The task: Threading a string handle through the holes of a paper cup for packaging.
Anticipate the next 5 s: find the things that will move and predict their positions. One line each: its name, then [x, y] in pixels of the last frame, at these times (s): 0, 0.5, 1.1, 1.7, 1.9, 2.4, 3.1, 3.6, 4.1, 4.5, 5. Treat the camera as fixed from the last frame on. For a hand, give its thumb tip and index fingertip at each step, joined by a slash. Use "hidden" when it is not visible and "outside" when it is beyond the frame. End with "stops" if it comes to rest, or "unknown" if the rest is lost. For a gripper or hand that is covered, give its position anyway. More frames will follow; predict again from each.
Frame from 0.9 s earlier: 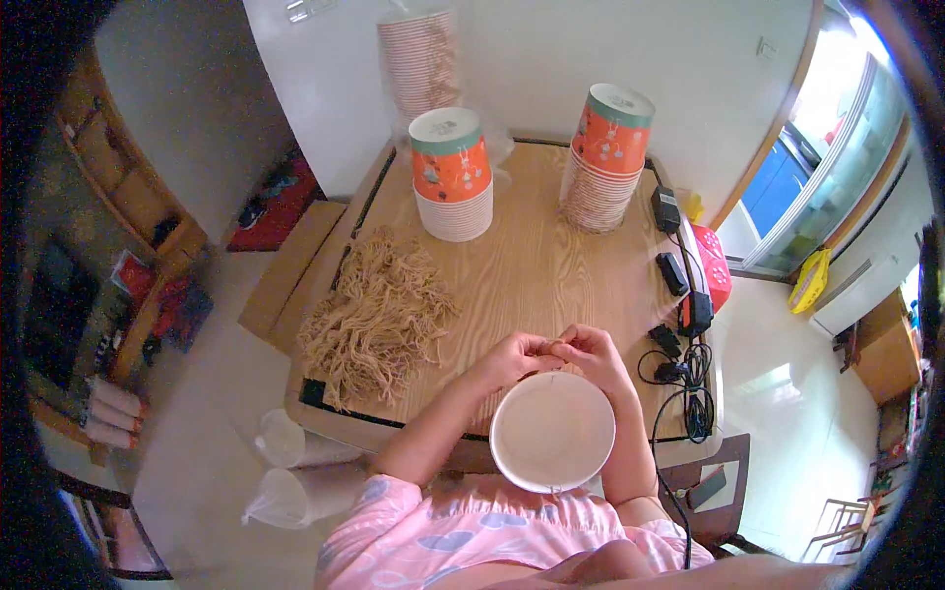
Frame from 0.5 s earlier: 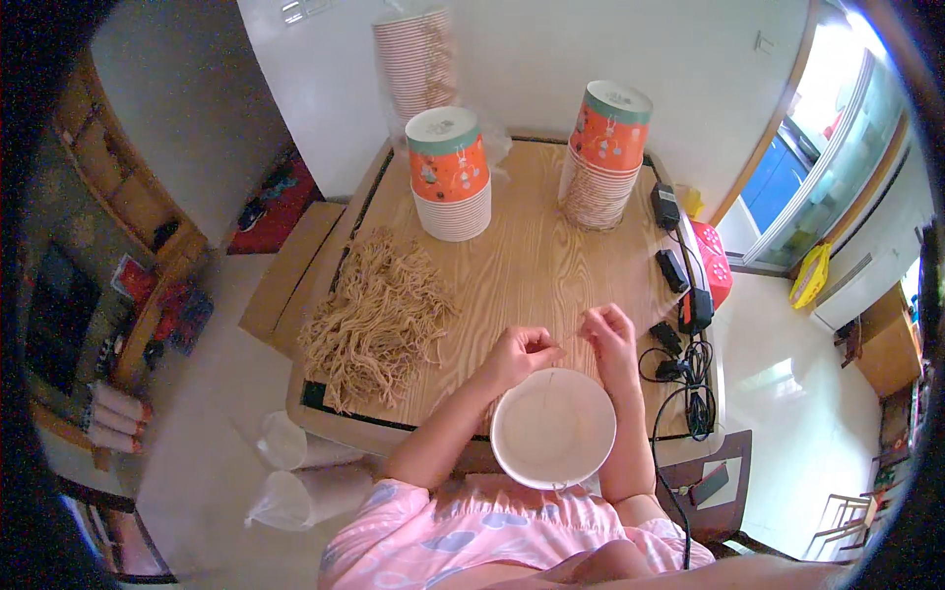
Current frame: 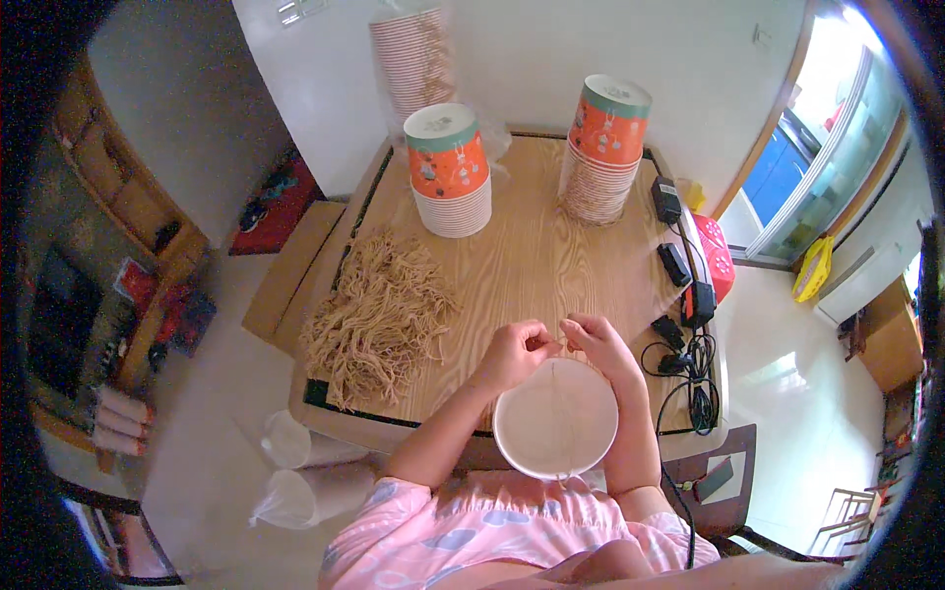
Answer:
large paper cup with white interior: [555, 417] [556, 417] [558, 419] [548, 420] [549, 427] [549, 433] [545, 443] stops
tan string handle: [557, 372] [556, 371] [559, 382] [551, 404] [551, 392] [528, 405] [522, 430] [558, 409] [557, 424] [550, 427] [552, 442]
left hand: [557, 346]/[545, 348] [554, 344]/[544, 349] [551, 339]/[540, 330] [561, 385]/[560, 368] [544, 352]/[538, 344] [537, 366]/[539, 355] [535, 363]/[537, 357] [561, 400]/[563, 390] [528, 405]/[531, 389] [541, 400]/[545, 394] [525, 395]/[530, 386]
right hand: [563, 323]/[573, 344] [570, 330]/[570, 338] [575, 340]/[580, 344] [564, 356]/[568, 353] [560, 359]/[565, 356] [556, 355]/[559, 357] [565, 353]/[558, 357] [571, 374]/[558, 362] [567, 404]/[579, 391] [548, 412]/[551, 398] [552, 403]/[553, 404]

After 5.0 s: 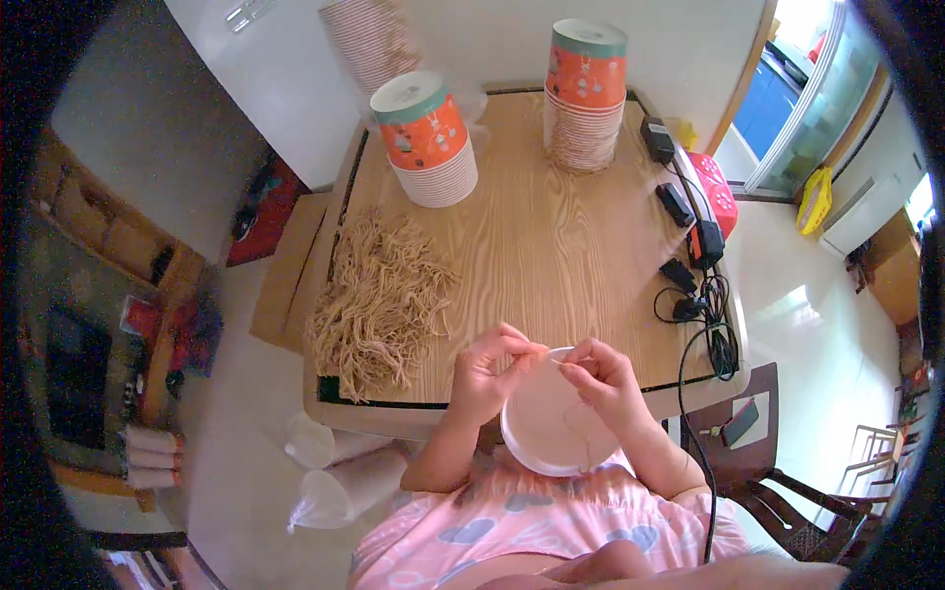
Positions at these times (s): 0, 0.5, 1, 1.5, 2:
large paper cup with white interior: [564, 412] [583, 409] stops
left hand: [537, 363]/[540, 352] [547, 369]/[555, 352] [548, 374]/[556, 357] stops
right hand: [566, 367]/[567, 367] [586, 367]/[581, 371] [585, 369]/[579, 367] stops

